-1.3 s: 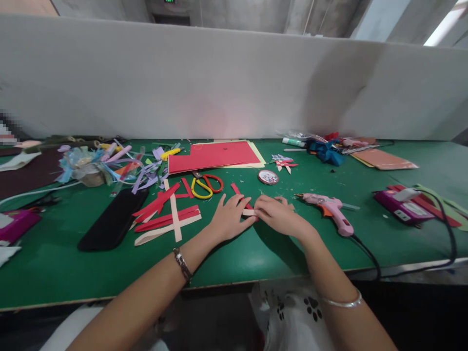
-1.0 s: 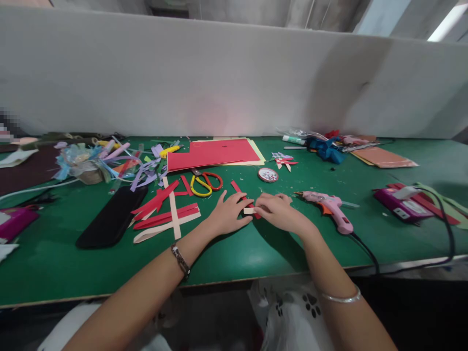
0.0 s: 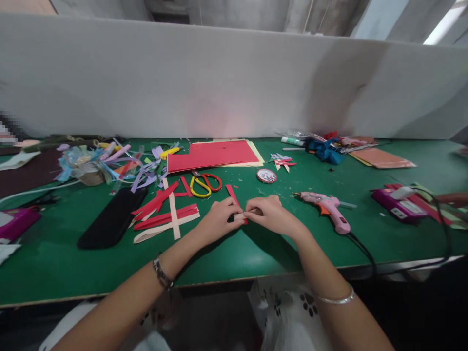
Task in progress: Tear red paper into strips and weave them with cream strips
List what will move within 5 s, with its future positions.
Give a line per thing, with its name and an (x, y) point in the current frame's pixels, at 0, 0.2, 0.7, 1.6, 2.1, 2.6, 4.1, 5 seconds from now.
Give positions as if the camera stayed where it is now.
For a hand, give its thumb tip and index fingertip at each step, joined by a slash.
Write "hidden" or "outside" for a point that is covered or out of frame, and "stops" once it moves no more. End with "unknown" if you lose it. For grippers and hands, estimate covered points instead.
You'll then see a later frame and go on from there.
folded red paper strip: (235, 200) (235, 200) (235, 200) (235, 200) (227, 199) (265, 198) (237, 197) (245, 238)
folded cream paper strip: (243, 215) (249, 208) (243, 211) (234, 204) (228, 190) (216, 187) (195, 177) (290, 152)
left hand: (245, 221)/(243, 220) (237, 214)/(233, 220) (225, 218)/(220, 222) (214, 205)/(215, 213) (214, 203)/(213, 212) (198, 191)/(199, 189) (239, 225)/(244, 227) (239, 231)/(243, 227)
right hand: (245, 212)/(249, 219) (264, 186)/(261, 187) (282, 176)/(278, 174) (256, 204)/(252, 209) (234, 212)/(237, 209) (285, 178)/(288, 170) (214, 181)/(203, 181) (296, 148)/(293, 138)

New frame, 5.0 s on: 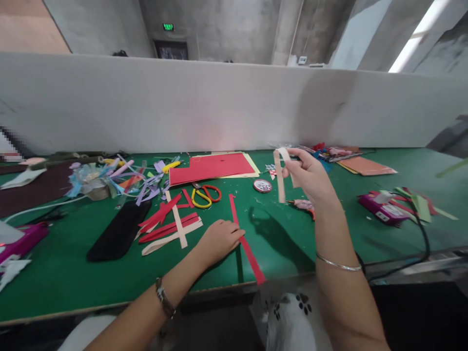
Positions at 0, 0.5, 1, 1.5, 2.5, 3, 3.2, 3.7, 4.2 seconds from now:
folded red paper strip: (245, 244) (246, 251) (246, 260) (252, 259) (248, 218) (253, 220) (245, 221) (237, 218) (237, 217)
folded cream paper strip: (280, 166) (281, 184) (249, 228) (248, 235) (240, 230) stops
left hand: (239, 238)/(242, 235) (240, 243)/(243, 239) (243, 238)/(243, 237) (242, 238)/(247, 236) (233, 238)/(235, 227) (225, 233)/(223, 233) stops
right hand: (284, 162)/(282, 154) (283, 179)/(272, 180) (222, 211)/(230, 219) (212, 212)/(211, 224) (243, 229)/(242, 235) (250, 229)/(246, 234) (247, 236)/(247, 239) (246, 238)/(244, 241) (244, 233)/(243, 238)

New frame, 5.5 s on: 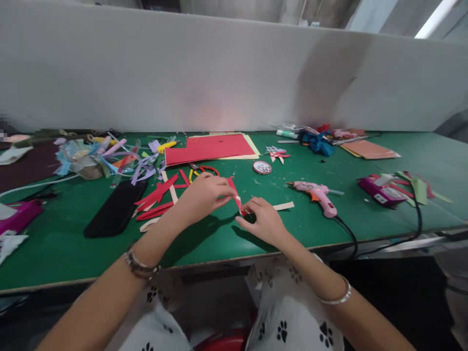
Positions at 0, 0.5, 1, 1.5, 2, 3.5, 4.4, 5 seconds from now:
folded cream paper strip: (240, 203) (254, 198) (256, 199) (253, 205) (248, 213) stops
left hand: (232, 198)/(235, 199) (235, 218)/(241, 212) (242, 219)/(243, 212) (239, 225)/(243, 216) (237, 229)/(240, 214) (244, 218)/(240, 214) stops
right hand: (238, 217)/(241, 216) (241, 206)/(245, 214) (245, 205)/(246, 215) (258, 194)/(259, 186) (248, 212)/(252, 219) (246, 212)/(248, 214) (242, 215)/(241, 211) (245, 211)/(247, 214)

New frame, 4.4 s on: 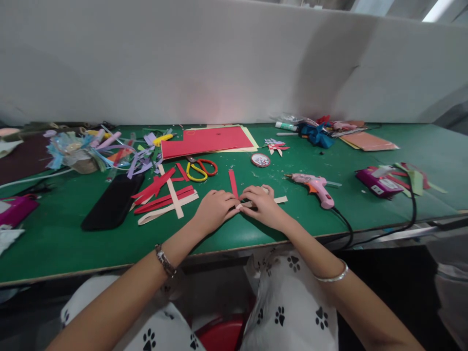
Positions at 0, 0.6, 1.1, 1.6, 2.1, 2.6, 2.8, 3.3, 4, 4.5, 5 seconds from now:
folded cream paper strip: (249, 205) (249, 205) (252, 205) (255, 204) (259, 202) (255, 200) stops
curled red paper strip: (155, 185) (155, 185) (155, 185) (155, 185) (155, 185) (155, 185) (155, 185) (155, 185) (155, 185) (159, 180) (250, 131)
left hand: (239, 210)/(237, 205) (239, 209)/(235, 207) (231, 222)/(239, 208) (231, 230)/(239, 210) (233, 232)/(239, 210) stops
right hand: (241, 208)/(239, 204) (244, 203)/(246, 207) (244, 203)/(246, 208) (258, 201)/(263, 206) (276, 193)/(280, 203) (255, 206)/(251, 189) (240, 228)/(239, 203) (260, 214)/(263, 197) (205, 191)/(198, 190) (175, 171)/(169, 174) (244, 141)/(244, 140)

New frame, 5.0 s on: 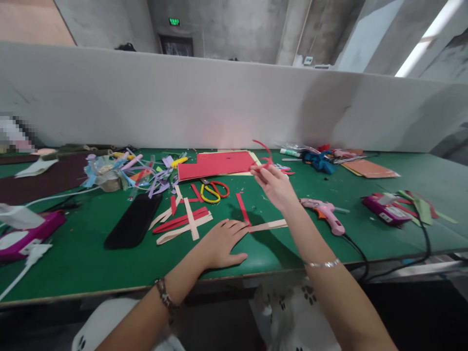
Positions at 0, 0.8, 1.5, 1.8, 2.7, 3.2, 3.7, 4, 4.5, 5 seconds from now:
folded cream paper strip: (269, 225) (280, 223) (268, 225) (268, 225) (269, 224) (272, 223) (274, 223) (273, 222) (273, 221) (270, 222)
curled red paper strip: (265, 162) (298, 185) (276, 189) (280, 189) (287, 198) (306, 189) (306, 187) (310, 186) (322, 188) (296, 192)
left hand: (247, 258)/(251, 231) (267, 230)/(266, 220) (239, 209)/(243, 208) (237, 208)/(241, 205) (265, 211)/(261, 200) (255, 232)/(258, 225) (254, 227)/(254, 228) stops
right hand: (259, 169)/(259, 169) (294, 187)/(291, 189) (283, 190)/(279, 190) (282, 193)/(278, 192) (288, 190)/(283, 191) (309, 184)/(306, 188) (311, 184)/(308, 189) (314, 185)/(310, 189) (326, 189)/(324, 191) (297, 197)/(298, 198)

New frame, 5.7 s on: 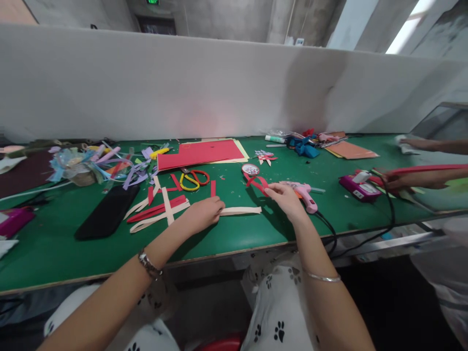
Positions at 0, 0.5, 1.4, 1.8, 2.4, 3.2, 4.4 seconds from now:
curled red paper strip: (260, 184) (261, 189) (262, 199) (261, 198) (265, 199) (259, 200) (243, 196)
left hand: (216, 213)/(219, 216) (222, 215)/(218, 215) (224, 214)/(223, 216) (223, 213)/(227, 214) (228, 211)/(221, 217) stops
right hand: (263, 189)/(264, 191) (268, 195)/(269, 198) (265, 209)/(266, 209) (264, 209)/(266, 213) (267, 211)/(266, 212) (259, 210)/(258, 217) (247, 212)/(247, 218)

